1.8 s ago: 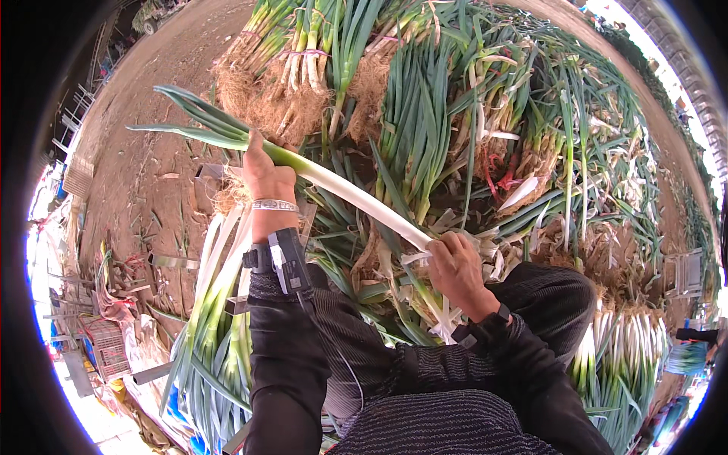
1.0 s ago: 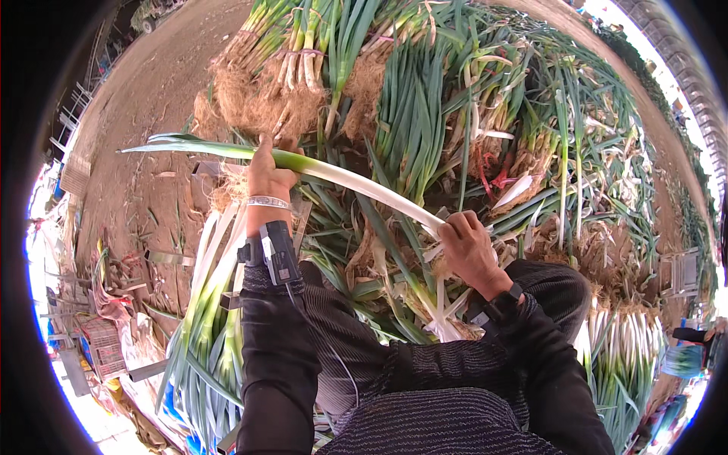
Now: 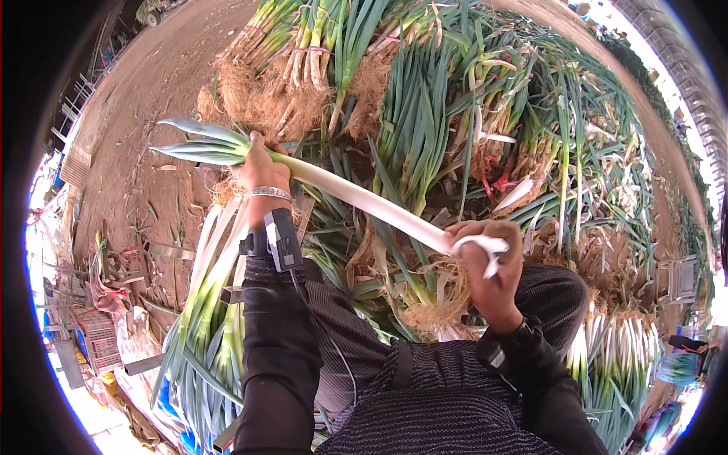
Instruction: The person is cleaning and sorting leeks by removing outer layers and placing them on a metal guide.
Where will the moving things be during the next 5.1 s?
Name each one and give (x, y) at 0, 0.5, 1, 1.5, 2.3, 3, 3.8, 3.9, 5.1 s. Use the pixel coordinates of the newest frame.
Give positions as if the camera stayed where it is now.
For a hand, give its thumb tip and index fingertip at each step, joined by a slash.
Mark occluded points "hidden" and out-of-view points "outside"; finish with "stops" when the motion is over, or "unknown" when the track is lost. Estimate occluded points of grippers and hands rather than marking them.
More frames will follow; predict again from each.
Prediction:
leek with thick white stalk: (313, 176) (305, 164) (287, 147) (408, 177) (573, 361) hidden hidden hidden hidden
left hand: (252, 133)/(246, 141) (270, 124)/(239, 137) (260, 111)/(264, 116) (418, 145)/(427, 135) (422, 179)/(422, 161) (363, 143)/(366, 143) (363, 144)/(367, 144) (362, 146)/(364, 146) (300, 103)/(330, 94)
right hand: (464, 254)/(481, 240) (416, 244)/(430, 186) (472, 272)/(473, 257) (395, 241)/(404, 222) (579, 370)/(576, 363) (422, 166)/(434, 160) (404, 212)/(404, 211) (401, 212)/(402, 209) (506, 64)/(494, 34)

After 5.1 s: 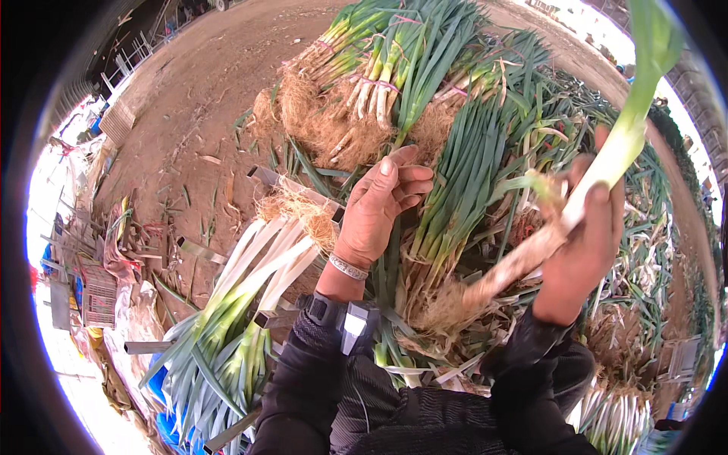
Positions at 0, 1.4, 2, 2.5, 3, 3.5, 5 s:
leek with curved white stalk: (591, 188) (371, 194) (325, 196) (340, 192) (358, 187) (355, 195) (363, 193)
left hand: (387, 159)/(412, 152) (361, 153)/(381, 148) (281, 145)/(306, 132) (301, 139)/(321, 130) (326, 136)/(333, 138) (316, 139)/(322, 147) (331, 130)/(358, 140)
right hand: (592, 186)/(582, 142) (410, 289)/(407, 269) (430, 360)/(422, 352) (418, 304)/(430, 276) (436, 285)/(444, 267) (428, 323)/(427, 312) (389, 265)/(394, 268)

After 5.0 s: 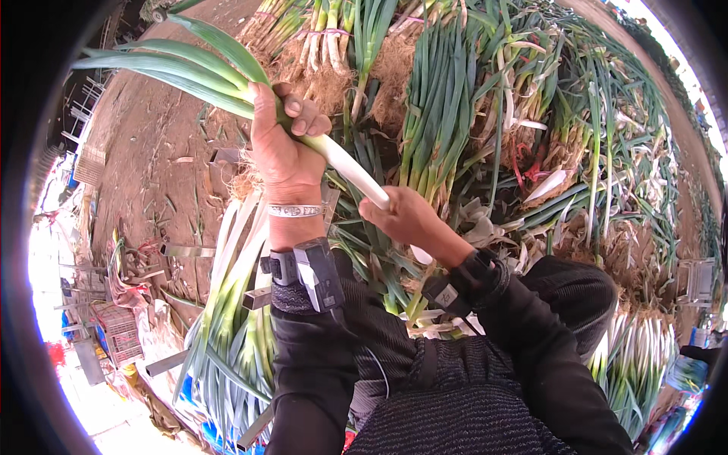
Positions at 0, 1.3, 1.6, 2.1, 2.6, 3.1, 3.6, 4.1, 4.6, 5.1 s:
leek with curved white stalk: (313, 140) (294, 146) (298, 145) (285, 159) (327, 155) (290, 153) (236, 172) (158, 276) hidden hidden
left hand: (254, 85)/(286, 86) (218, 104)/(251, 97) (223, 100)/(258, 94) (205, 114)/(237, 111) (247, 99)/(294, 98) (220, 109)/(257, 100) (185, 133)/(217, 135) (114, 331)/(122, 312) (141, 273)/(146, 258) (316, 148)/(320, 145)
right hand: (365, 211)/(375, 212) (427, 267)/(422, 255) (430, 265)/(426, 256) (429, 267)/(423, 269) (401, 244)/(398, 205) (467, 288)/(468, 273) (449, 278)/(446, 270) (456, 252)/(456, 245) (414, 229)/(418, 224) (421, 232)/(415, 218)

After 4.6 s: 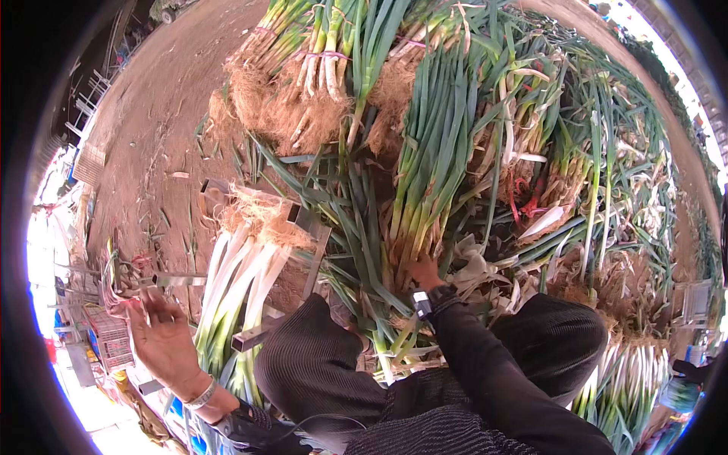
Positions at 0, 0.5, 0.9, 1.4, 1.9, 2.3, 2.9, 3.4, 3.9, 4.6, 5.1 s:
leek with a bent leaf: hidden (443, 199) (484, 180) (415, 178) (365, 205) (333, 213) (327, 218) (357, 215) (353, 213) (367, 230) (369, 230)
left hand: (134, 311)/(137, 296) (304, 197)/(308, 192) (380, 190)/(399, 191) (354, 184)/(368, 182) (357, 174)/(367, 170) (308, 161)/(327, 161) (297, 157)/(326, 155) (354, 175)/(360, 162) (353, 178)/(357, 176) (383, 192)/(376, 191) (381, 187)/(372, 181)
right hand: (406, 264)/(411, 257) (410, 278)/(406, 263) (463, 236)/(453, 177) (427, 211)/(426, 194) (396, 244)/(395, 224) (398, 276)/(393, 265) (406, 296)/(403, 273) (363, 223)/(375, 187) (367, 236)/(371, 218) (374, 283)/(380, 281) (373, 275)/(382, 253)

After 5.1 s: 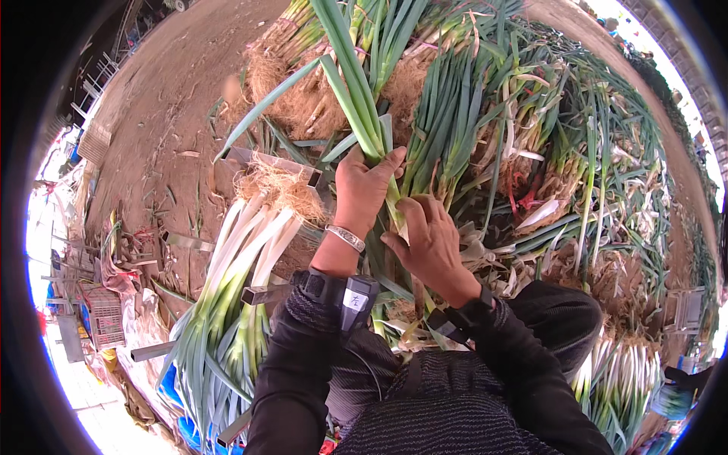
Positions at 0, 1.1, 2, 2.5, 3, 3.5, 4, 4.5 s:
leek with a bent leaf: (389, 188) (408, 183) (351, 161) (344, 170) (324, 166) (379, 174) (611, 247) (667, 382)
left hand: (402, 152)/(393, 148) (413, 156)/(398, 152) (344, 118)/(339, 121) (336, 119)/(332, 126) (309, 113)/(307, 119) (371, 133)/(388, 138) (429, 170)/(430, 160) (406, 171)/(410, 167)
right hand: (390, 229)/(400, 207) (419, 208)/(430, 197) (407, 282)/(405, 274) (436, 313)/(438, 308) (455, 260)/(456, 247) (373, 240)/(372, 234) (584, 243)/(586, 236) (673, 382)/(674, 377)

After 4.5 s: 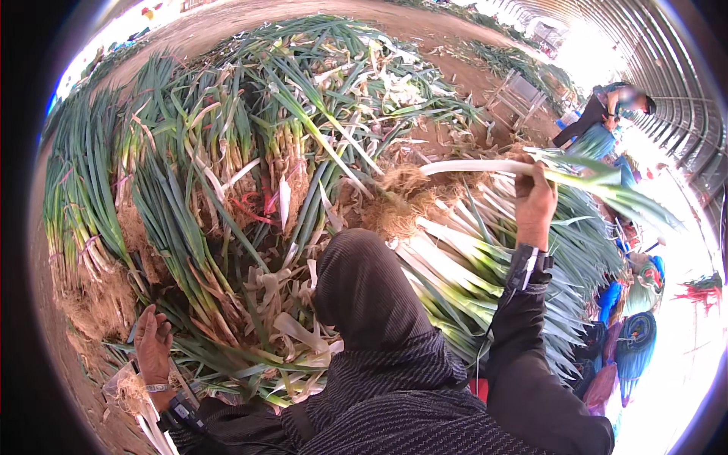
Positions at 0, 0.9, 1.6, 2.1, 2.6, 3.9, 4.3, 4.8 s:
leek with a bent leaf: (535, 171) (571, 202) (409, 124) (117, 437) hidden hidden hidden hidden
bunch of peeled leeks: (154, 435) (154, 435) (154, 435) (154, 435) (154, 435) (154, 435) (154, 435) outside
left hand: (148, 315)/(151, 306) (154, 314)/(155, 306) (167, 298)/(162, 289) (106, 391)/(84, 378) unknown
right hand: (540, 163)/(536, 158) (573, 194)/(569, 189) (412, 115)/(400, 104) (121, 367)/(104, 369) (107, 369)/(86, 371) (183, 421)/(165, 440) (186, 424)/(176, 439) (186, 427)/(173, 437)

